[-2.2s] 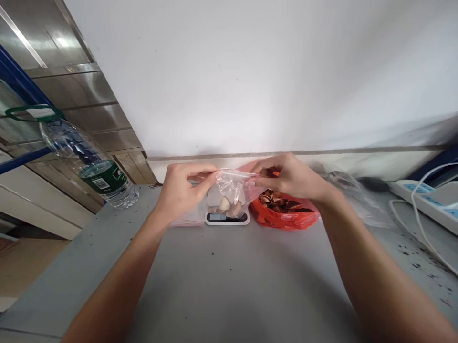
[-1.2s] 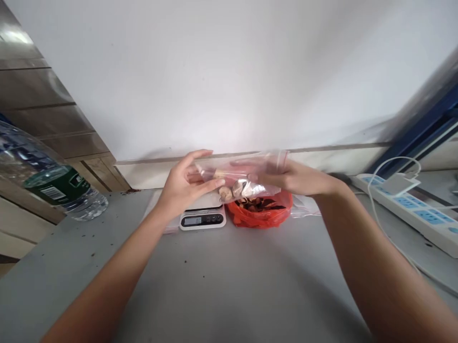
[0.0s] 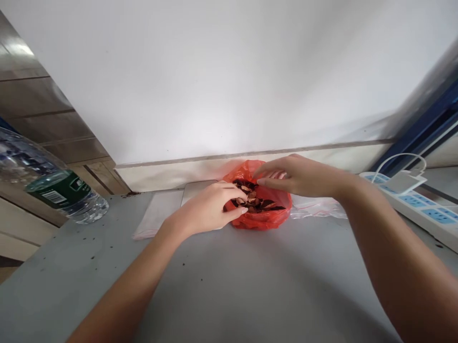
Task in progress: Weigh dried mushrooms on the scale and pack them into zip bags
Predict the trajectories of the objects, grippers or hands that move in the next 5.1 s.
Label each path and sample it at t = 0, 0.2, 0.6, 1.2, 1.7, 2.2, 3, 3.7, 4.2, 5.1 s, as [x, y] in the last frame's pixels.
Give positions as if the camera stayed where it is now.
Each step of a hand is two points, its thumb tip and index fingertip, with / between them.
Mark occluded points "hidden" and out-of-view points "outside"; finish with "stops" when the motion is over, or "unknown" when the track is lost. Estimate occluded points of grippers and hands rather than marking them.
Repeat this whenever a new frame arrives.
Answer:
handful of dark dried mushrooms: hidden hidden [247, 198] [248, 196] [252, 193] [255, 189] [254, 188] [199, 192] [197, 192] [193, 198]
left hand: [245, 207]/[248, 207] [232, 208]/[233, 208] [219, 218]/[220, 224] [217, 219]/[213, 228] [220, 219]/[222, 219] [214, 215]/[216, 212] [207, 213]/[211, 203] [172, 205]/[178, 194] [175, 208]/[181, 196] [179, 209]/[184, 198]
right hand: [256, 182]/[256, 192] [250, 191]/[258, 196] [249, 212]/[246, 201] [253, 207]/[244, 202] [256, 199]/[248, 198] [255, 196]/[259, 195] [245, 196]/[255, 192] [202, 196]/[199, 196] [201, 198]/[200, 195] [213, 195]/[209, 192]

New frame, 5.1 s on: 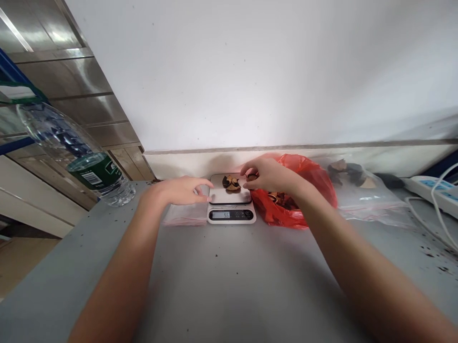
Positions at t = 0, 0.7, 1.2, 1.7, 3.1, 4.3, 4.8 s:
tan dried mushroom piece: hidden hidden [280, 182] [280, 182] [233, 189] stops
left hand: [212, 198]/[211, 189] [193, 225]/[195, 210] [189, 215]/[191, 217] [190, 214]/[192, 215] [192, 211]/[190, 211] unknown
right hand: [247, 187]/[241, 183] [250, 180]/[259, 183] [291, 190]/[287, 189] [287, 179]/[290, 184] [279, 193]/[279, 193] [284, 191]/[282, 191] [283, 192]/[280, 192]

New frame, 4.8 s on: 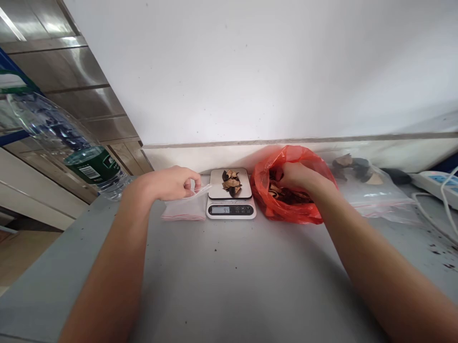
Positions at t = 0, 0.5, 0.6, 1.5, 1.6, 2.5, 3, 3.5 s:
small dried mushroom fragment: hidden hidden hidden [286, 175] [264, 180] [227, 230] [226, 228] [279, 175]
right hand: [284, 187]/[281, 187] [281, 184]/[279, 188] [282, 183]/[280, 188] [296, 180]/[295, 177] [276, 181]/[280, 185] [242, 189]/[242, 197] [238, 230]/[235, 236] [287, 180]/[291, 181]

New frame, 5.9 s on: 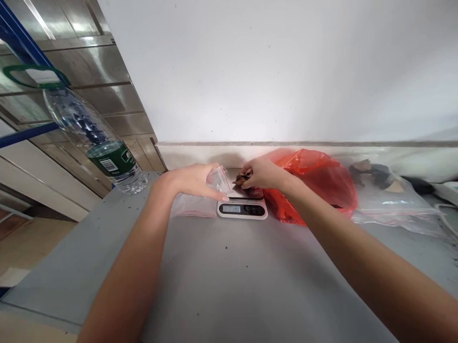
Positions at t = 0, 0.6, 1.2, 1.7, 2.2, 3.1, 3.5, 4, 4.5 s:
clear zip bag with pink seal: [216, 184] [218, 186] [217, 190] [211, 185] [204, 186] [234, 187] [256, 178] [253, 169] [255, 175]
handful of dark dried mushrooms: [244, 179] [244, 174] [240, 170] [203, 196] [194, 197] [230, 207] [256, 196] [247, 187] [249, 192]
left hand: [230, 200]/[223, 178] [234, 202]/[222, 181] [244, 196]/[228, 176] [239, 179]/[229, 165] [229, 189]/[221, 169] [269, 173]/[266, 173] [267, 160]/[254, 159] [257, 153]/[249, 155] [262, 153]/[250, 157]
right hand: [247, 189]/[242, 184] [241, 183]/[240, 178] [240, 183]/[238, 185] [237, 157]/[230, 154] [252, 188]/[239, 182] [266, 172]/[267, 171] [266, 152]/[281, 158] [278, 160]/[285, 164] [277, 166]/[295, 171]

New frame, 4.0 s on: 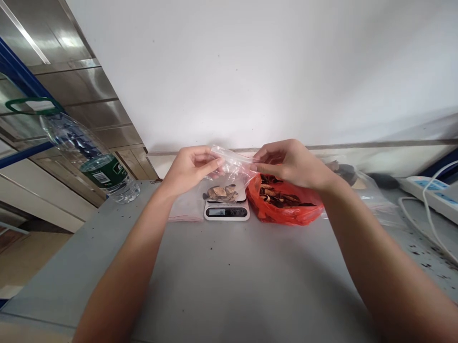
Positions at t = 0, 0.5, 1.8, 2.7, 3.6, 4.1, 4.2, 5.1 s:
clear zip bag with pink seal: [228, 177] [229, 183] [231, 190] [235, 196] [246, 199] [238, 192] [236, 192] [260, 184]
handful of dark dried mushrooms: [223, 193] [224, 198] [231, 202] [232, 210] [243, 213] [233, 204] [231, 205] [244, 202]
left hand: [229, 163]/[225, 165] [232, 164]/[225, 167] [231, 167]/[231, 173] [234, 170]/[235, 177] [240, 172]/[240, 180] [233, 167]/[232, 175] [232, 166]/[230, 175] [254, 187]/[243, 166]
right hand: [247, 169]/[256, 172] [247, 174]/[263, 178] [252, 177]/[264, 181] [244, 177]/[250, 182] [233, 176]/[251, 186] [237, 176]/[255, 184] [237, 177]/[253, 184] [267, 187]/[263, 189]

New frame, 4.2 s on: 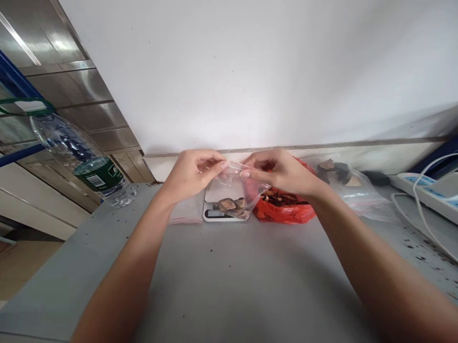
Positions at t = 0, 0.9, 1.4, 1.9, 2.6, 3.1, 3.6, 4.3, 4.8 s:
clear zip bag with pink seal: [235, 191] [259, 182] [374, 136] [347, 181] stops
handful of dark dried mushrooms: [230, 205] [243, 201] [355, 135] [346, 172] stops
handful of pale and brown dried mushrooms: hidden hidden hidden hidden hidden [261, 191] [266, 190] [264, 191] [270, 186]
left hand: [230, 164]/[229, 174] [253, 186]/[241, 165] [289, 189]/[281, 196] [306, 207]/[292, 204] [253, 190]/[252, 194] [240, 194]/[241, 194] [239, 193]/[242, 196] [235, 192]/[238, 192] [236, 192]/[238, 191]
right hand: [236, 175]/[252, 183] [266, 185]/[262, 187] [383, 147]/[359, 139] [354, 171]/[347, 160] [279, 198]/[275, 192] [266, 204]/[265, 198] [278, 198]/[270, 195] [282, 207]/[270, 198] [280, 196]/[273, 191]

